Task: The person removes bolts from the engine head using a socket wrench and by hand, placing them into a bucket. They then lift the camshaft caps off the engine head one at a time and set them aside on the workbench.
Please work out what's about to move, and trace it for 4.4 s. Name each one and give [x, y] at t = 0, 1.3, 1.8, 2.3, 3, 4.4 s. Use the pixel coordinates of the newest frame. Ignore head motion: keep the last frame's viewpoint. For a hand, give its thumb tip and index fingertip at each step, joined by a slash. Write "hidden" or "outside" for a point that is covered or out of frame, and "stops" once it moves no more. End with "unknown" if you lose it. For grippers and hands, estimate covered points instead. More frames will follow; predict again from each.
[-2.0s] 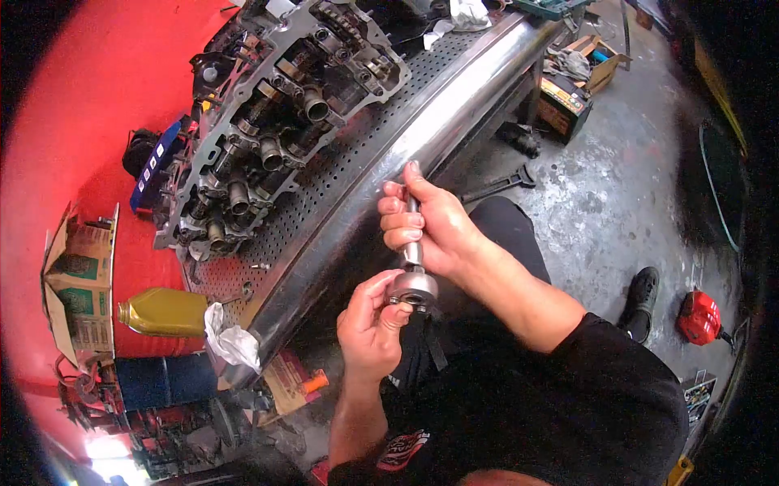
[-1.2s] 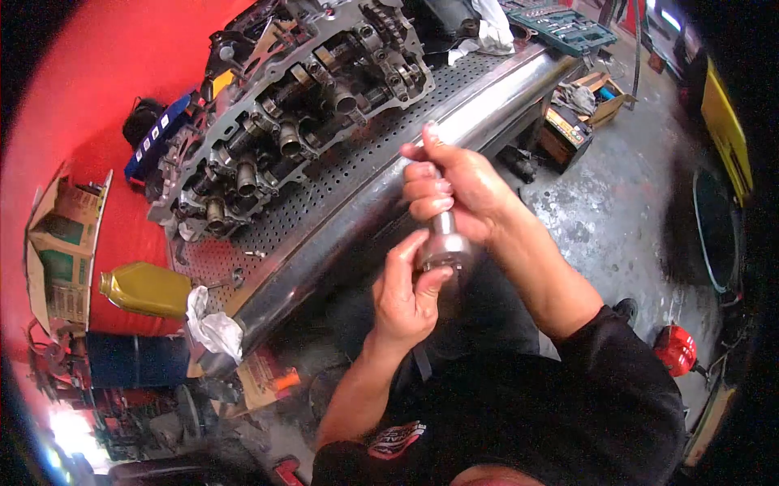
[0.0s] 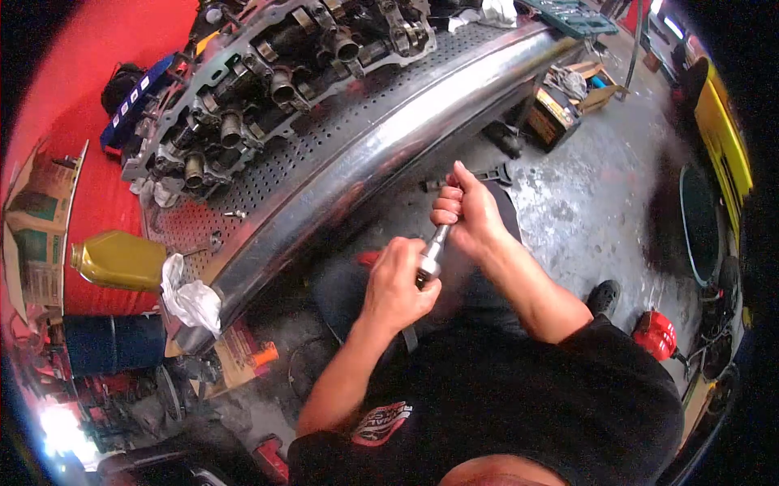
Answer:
ratchet socket wrench with extension and red handle: [428, 264] [438, 133] [482, 116] [437, 138] [312, 329] [187, 262]
left hand: [430, 269]/[423, 249] [431, 151]/[422, 126] [460, 128]/[455, 102] [475, 146]/[449, 114] [326, 304]/[303, 318] [184, 265]/[162, 244]
right hand: [459, 159]/[452, 178] [423, 63]/[389, 66] [441, 51]/[415, 52] [412, 61]/[400, 64] [397, 40]/[407, 32] [412, 48]/[406, 35]

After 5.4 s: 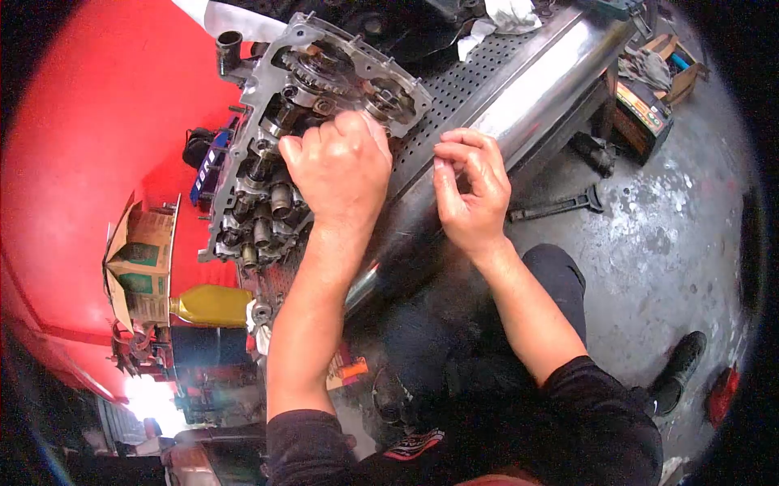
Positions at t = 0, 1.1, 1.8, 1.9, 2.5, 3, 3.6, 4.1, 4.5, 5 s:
left hand: [364, 123]/[351, 135] [366, 116]/[354, 133] [369, 124]/[355, 141] [373, 121]/[358, 141] [371, 121]/[358, 138] [371, 123]/[354, 141] [374, 123]/[355, 136] [363, 127]/[351, 130] [383, 226]/[375, 229] [384, 307]/[378, 294]
right hand: [443, 164]/[443, 150] [446, 163]/[448, 153] [448, 163]/[450, 152] [448, 163]/[450, 151] [448, 161]/[449, 151] [447, 160]/[447, 151] [445, 158]/[444, 146] [460, 173]/[459, 158] [468, 224]/[467, 211] [395, 289]/[388, 281]

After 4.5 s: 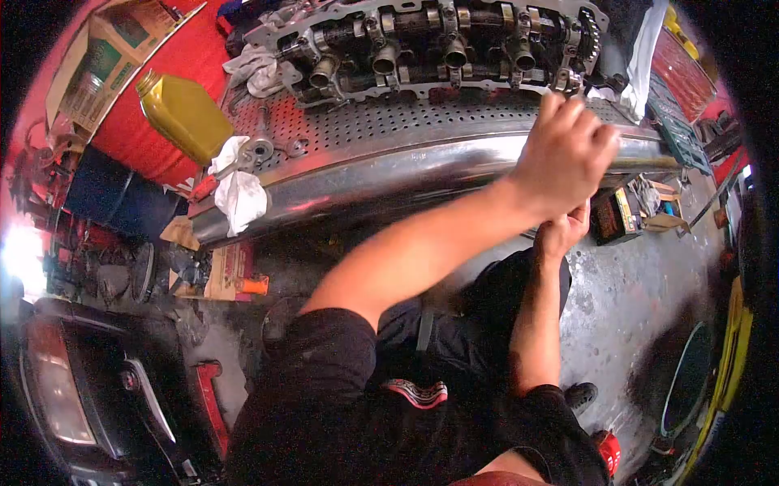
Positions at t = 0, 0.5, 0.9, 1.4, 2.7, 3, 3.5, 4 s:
dark metal bolt: hidden [521, 190] [526, 202] [515, 202] [475, 199] [439, 197] [376, 196] [369, 209]
left hand: [598, 149]/[593, 146] [510, 205]/[507, 191] [517, 216]/[521, 194] [514, 211]/[513, 192] [472, 211]/[465, 186] [466, 213]/[462, 190] [375, 210]/[362, 196] [366, 224]/[354, 211]
right hand: [559, 189]/[563, 180] [530, 195]/[515, 186] [541, 199]/[529, 199] [526, 197]/[521, 205] [489, 197]/[461, 197] [478, 196]/[453, 199] [390, 142]/[390, 131] [340, 120]/[345, 119]

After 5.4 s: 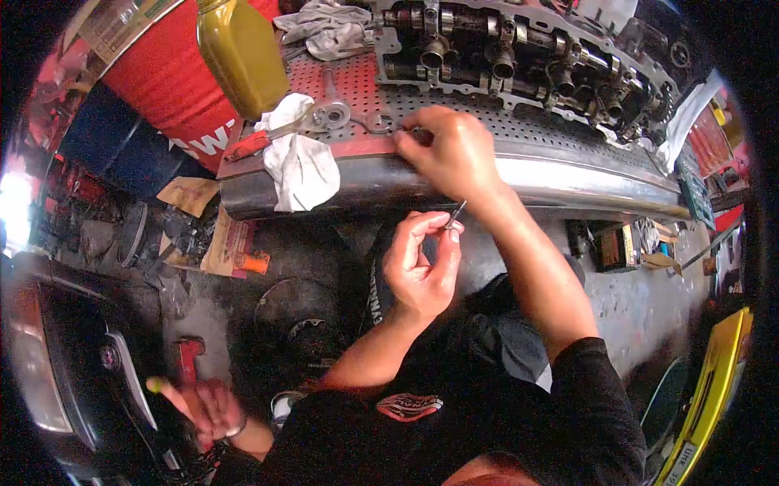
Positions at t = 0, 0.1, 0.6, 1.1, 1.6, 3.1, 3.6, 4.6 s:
dark metal bolt: [455, 215] [451, 215] [435, 218] [484, 222] [508, 229] [578, 291] [577, 291] [575, 297]
left hand: [450, 231]/[442, 216] [446, 233]/[438, 218] [432, 227]/[422, 215] [483, 224]/[482, 216] [512, 231]/[512, 221] [582, 299]/[581, 285] [578, 295]/[574, 286] [572, 303]/[569, 296]
right hand: [402, 139]/[409, 128] [385, 142]/[391, 129] [530, 182]/[535, 163] [621, 358]/[625, 356] [605, 416]/[606, 422] [526, 471]/[517, 478] [535, 462]/[526, 469] outside/[564, 483]

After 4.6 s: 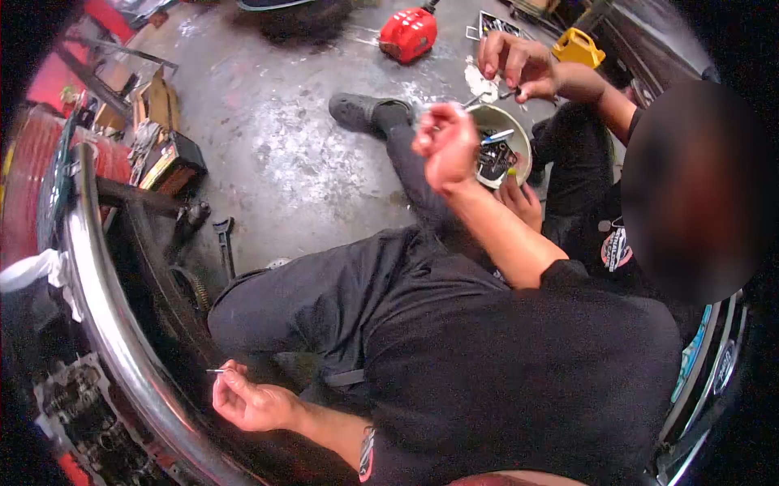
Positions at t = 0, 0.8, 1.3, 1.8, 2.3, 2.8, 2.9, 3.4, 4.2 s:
dark metal bolt: [217, 371] [225, 391] hidden hidden hidden hidden hidden hidden hidden
dark metal bolt: hidden [496, 115] [279, 223] [198, 318] [155, 385] [90, 399] [90, 399] [81, 408] [93, 392]
left hand: [223, 373]/[222, 375] [233, 394]/[230, 395] [251, 326]/[236, 320] [208, 336]/[191, 339] [157, 418]/[150, 418] unknown
right hand: [448, 106]/[429, 110] [478, 105]/[451, 110] [269, 236]/[265, 224] [226, 316]/[190, 314] [176, 390]/[155, 388] [100, 402]/[90, 393] [98, 401]/[89, 393] [86, 413]/[71, 393] [96, 393]/[93, 378]

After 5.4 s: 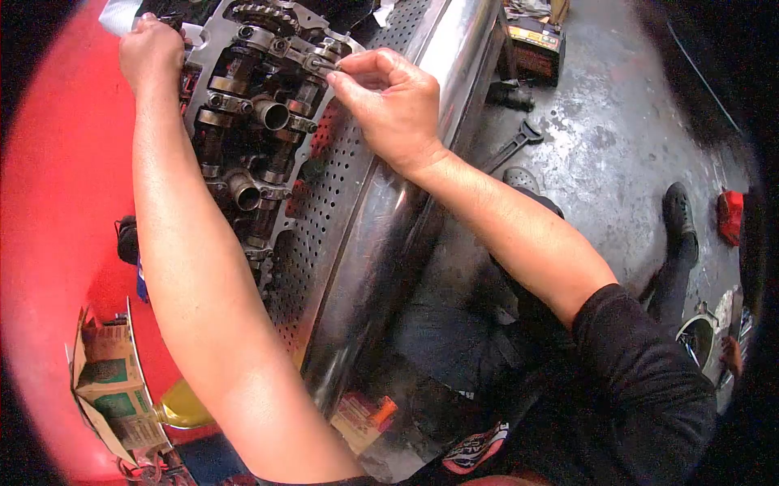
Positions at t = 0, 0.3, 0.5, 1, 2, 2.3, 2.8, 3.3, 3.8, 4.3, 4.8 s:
dark metal bolt: [330, 68] [322, 57] [322, 60] [319, 51] [315, 53] [317, 54] [319, 55] hidden hidden hidden hidden
left hand: [149, 12]/[153, 34] [152, 12]/[154, 33] [150, 12]/[155, 32] [148, 18]/[149, 37] [149, 15]/[161, 32] [148, 16]/[161, 34] [150, 14]/[162, 34] [150, 14]/[158, 34] [150, 16]/[149, 24] [145, 14]/[140, 24] [164, 21]/[162, 26]
right hand: [333, 79]/[343, 70] [325, 68]/[337, 61] [321, 69]/[337, 64] [322, 52]/[336, 74] [312, 64]/[332, 54] [306, 65]/[334, 69] [311, 70]/[334, 59] [305, 63]/[341, 70] [305, 53]/[333, 79] [312, 50]/[330, 81] [314, 69]/[329, 84]

